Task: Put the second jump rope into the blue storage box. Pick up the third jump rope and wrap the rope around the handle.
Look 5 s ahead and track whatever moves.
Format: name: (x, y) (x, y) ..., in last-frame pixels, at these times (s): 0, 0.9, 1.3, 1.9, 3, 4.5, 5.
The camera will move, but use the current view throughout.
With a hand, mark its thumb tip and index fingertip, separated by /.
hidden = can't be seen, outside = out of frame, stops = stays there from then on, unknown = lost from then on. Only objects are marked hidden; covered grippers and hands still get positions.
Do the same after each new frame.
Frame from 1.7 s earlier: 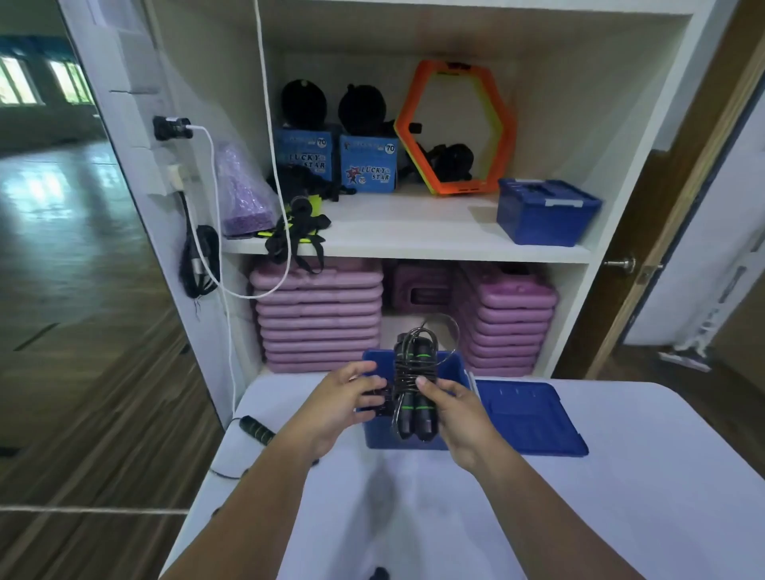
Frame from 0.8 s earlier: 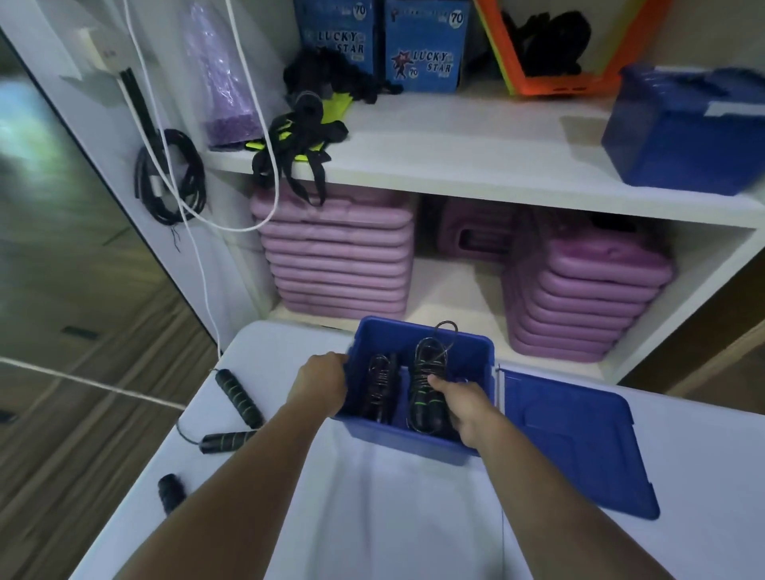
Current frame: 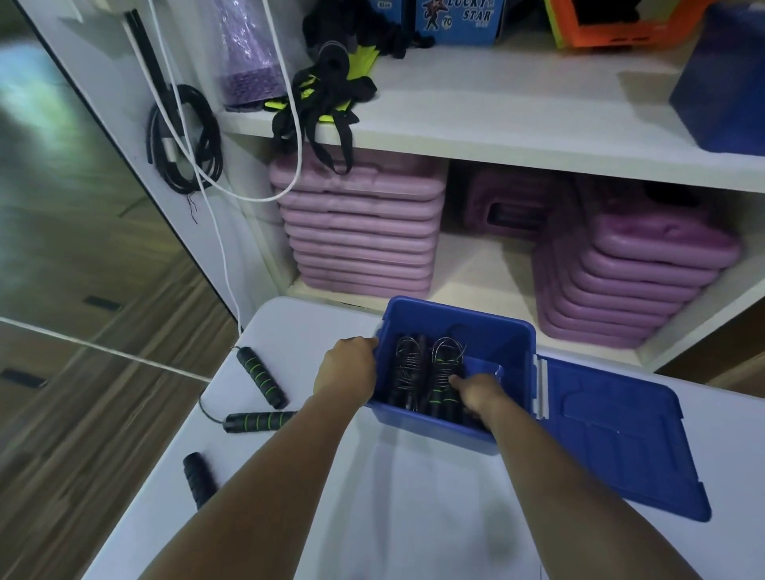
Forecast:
black jump rope with blue-striped handles: (200, 478) (200, 478) (200, 478) outside (218, 547) (157, 521) (184, 348)
left hand: (361, 357)/(373, 350) (289, 429)/(296, 404) (216, 507)/(227, 479) (219, 551)/(214, 562) (187, 550)/(188, 507) (179, 498)/(141, 423) (278, 383)/(286, 421)
right hand: (451, 376)/(455, 396) (411, 404)/(402, 409) (335, 558)/(341, 576) outside (234, 564)/(296, 426) (257, 579)/(278, 539) (506, 472)/(474, 523)

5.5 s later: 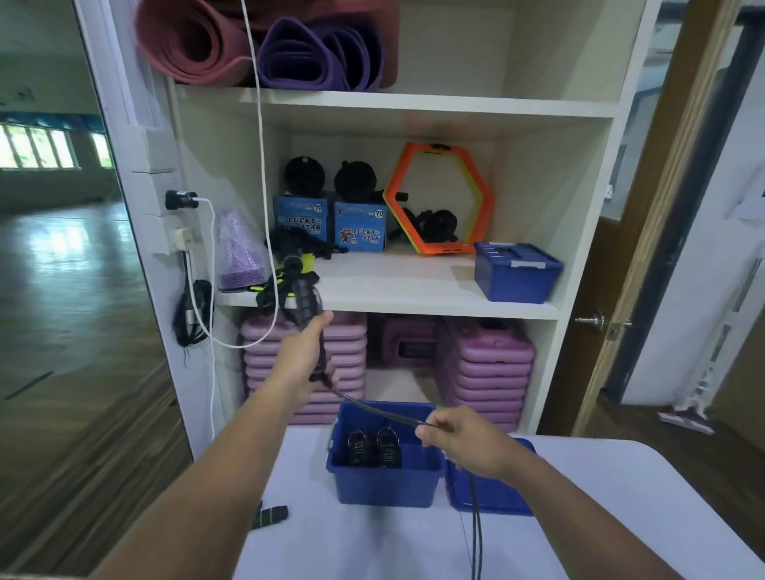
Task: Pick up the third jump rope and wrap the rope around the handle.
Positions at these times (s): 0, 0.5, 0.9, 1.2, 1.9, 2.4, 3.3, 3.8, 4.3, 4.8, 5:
black jump rope with blue-striped handles: (310, 325) (364, 433) (394, 421) (376, 381) (392, 425) (389, 357) (434, 413) (345, 327) (409, 428) (355, 311) (331, 353)
left hand: (332, 313)/(330, 333) (368, 462)/(349, 421) (378, 481)/(388, 408) (367, 439)/(360, 383) (360, 458)/(369, 399) (375, 411)/(359, 352) (396, 449)/(396, 398) (341, 353)/(320, 329) (383, 448)/(383, 405) (348, 331)/(326, 309) (337, 372)/(321, 341)
right hand: (415, 428)/(430, 451) (401, 400)/(418, 407) (412, 409)/(403, 410) (403, 414)/(385, 424) (403, 378)/(402, 379) (402, 402)/(385, 408) (418, 363)/(420, 367) (391, 423)/(377, 425) (406, 358)/(407, 363) (394, 415)/(378, 435) (383, 408)/(390, 427)

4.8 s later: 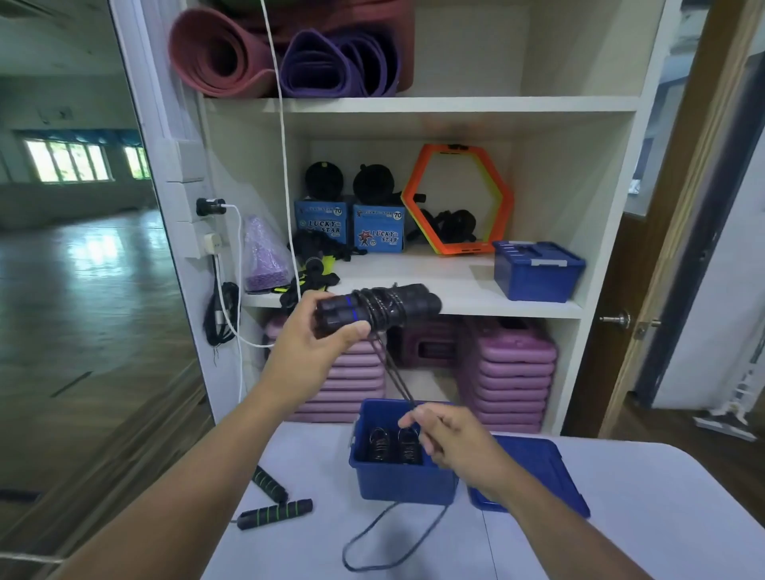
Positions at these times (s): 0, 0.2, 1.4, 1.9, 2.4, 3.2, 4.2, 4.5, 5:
black jump rope with blue-striped handles: (377, 309) (354, 349) (355, 371) (407, 421) (388, 386) (395, 409) (394, 379) (391, 376) (384, 367)
left hand: (370, 327)/(348, 306) (359, 367)/(344, 338) (354, 384)/(339, 362) (386, 424)/(393, 389) (355, 351)/(386, 352) (389, 453)/(403, 373) (402, 407)/(393, 359) (410, 410)/(388, 361) (409, 398)/(386, 329)
right hand: (415, 409)/(399, 428) (404, 402)/(412, 420) (406, 382)/(411, 390) (412, 372)/(415, 375) (402, 342)/(412, 373) (415, 373)/(443, 379) (414, 352)/(400, 348) (418, 355)/(399, 344) (413, 359)/(386, 347)

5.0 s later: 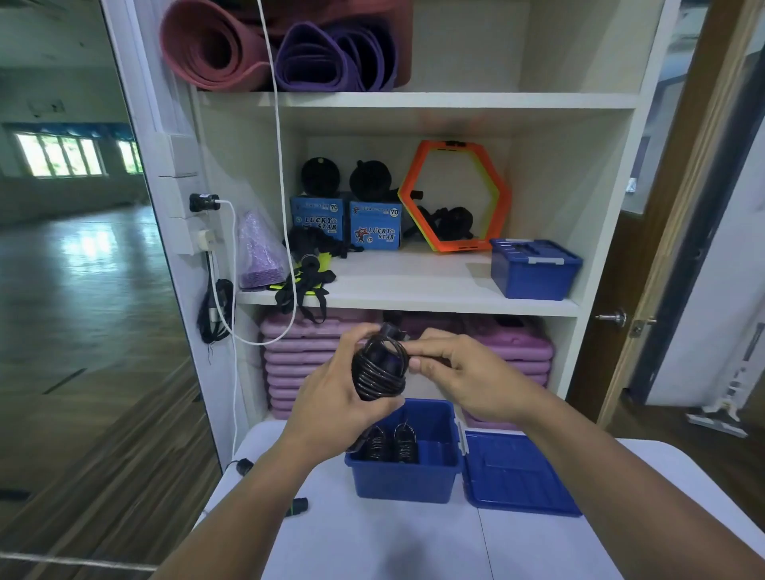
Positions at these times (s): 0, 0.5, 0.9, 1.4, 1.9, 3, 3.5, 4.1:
black jump rope with blue-striped handles: (380, 367) (373, 348) (373, 337) (393, 345) (380, 335) (376, 330) (369, 330) (366, 326)
left hand: (405, 398)/(382, 328) (394, 373)/(370, 319) (398, 361)/(366, 313) (408, 370)/(389, 326) (400, 359)/(377, 306) (394, 355)/(377, 282) (384, 352)/(372, 297) (382, 351)/(372, 289)
right hand: (409, 359)/(382, 346) (403, 335)/(382, 320) (423, 324)/(417, 332) (412, 313)/(422, 322) (398, 296)/(382, 299) (415, 308)/(405, 296) (402, 309)/(385, 297) (389, 304)/(388, 288)

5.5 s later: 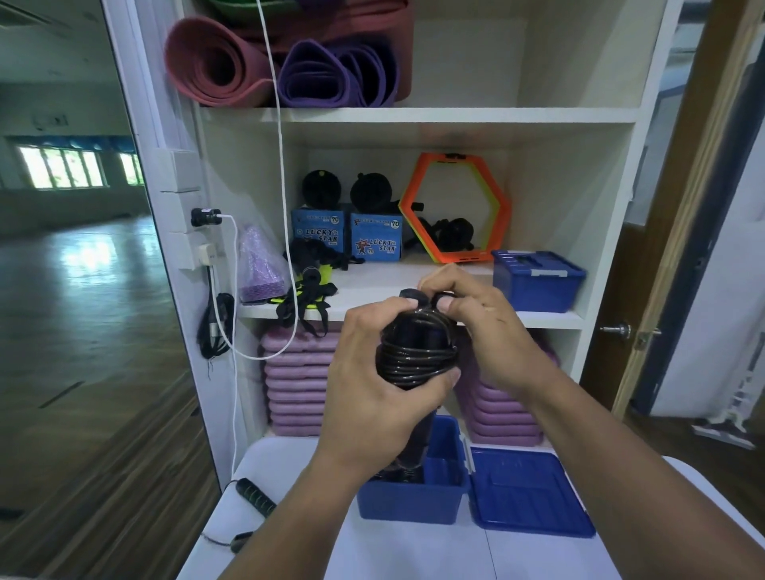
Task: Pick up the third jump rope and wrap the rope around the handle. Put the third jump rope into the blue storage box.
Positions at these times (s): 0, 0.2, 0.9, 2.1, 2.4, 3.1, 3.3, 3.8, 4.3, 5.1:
black jump rope with blue-striped handles: (416, 356) (418, 356) (376, 387) (369, 434) (403, 428) (414, 457) (407, 460) (424, 453) (429, 444) (427, 451)
left hand: (452, 373)/(413, 300) (457, 373)/(417, 300) (356, 342)/(382, 349) (360, 405)/(374, 419) (386, 424)/(394, 416) (353, 460)/(360, 439) (351, 461)/(360, 438) (348, 464)/(357, 438) (349, 467)/(356, 435) (404, 459)/(398, 461)
right hand: (436, 305)/(418, 311) (431, 308)/(422, 319) (390, 368)/(381, 345) (379, 439)/(380, 426) (406, 426)/(407, 422) (428, 458)/(429, 447) (420, 454)/(425, 450) (409, 455)/(438, 449) (435, 462)/(440, 438) (433, 472)/(435, 446)

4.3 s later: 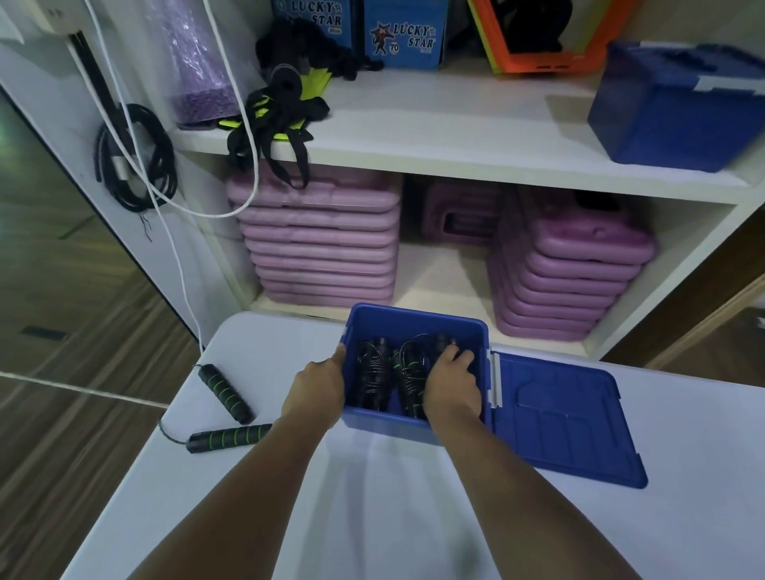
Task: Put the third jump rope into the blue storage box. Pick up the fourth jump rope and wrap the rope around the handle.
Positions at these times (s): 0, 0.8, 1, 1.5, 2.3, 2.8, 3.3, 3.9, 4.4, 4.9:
coiled black jump rope with green-striped handles: (410, 383) (416, 384) (415, 374) (409, 361) (393, 380) stops
black jump rope with blue-striped handles: (442, 356) (438, 363) (438, 367) (432, 376) (437, 382) stops
loose black jump rope with green-striped handles: (227, 416) (227, 416) (227, 416) (227, 416) (227, 416) (227, 416) (232, 424) (149, 329) (115, 270) (260, 94)
left hand: (324, 383)/(339, 338) (403, 375)/(395, 375) (410, 392)/(403, 397) (410, 386)/(390, 373) (355, 353)/(354, 352) (200, 409)/(236, 382) (222, 407)/(229, 387) (151, 324)/(162, 317) (141, 248)/(152, 208) (305, 3)/(285, 12)
right hand: (445, 382)/(458, 349) (442, 394)/(450, 357) (450, 390)/(449, 364) (458, 384)/(447, 362) (403, 362)/(396, 371) (257, 434)/(259, 406) (258, 439)/(255, 431) (188, 308)/(187, 290) (166, 174)/(185, 155) (320, 172)/(276, 152)

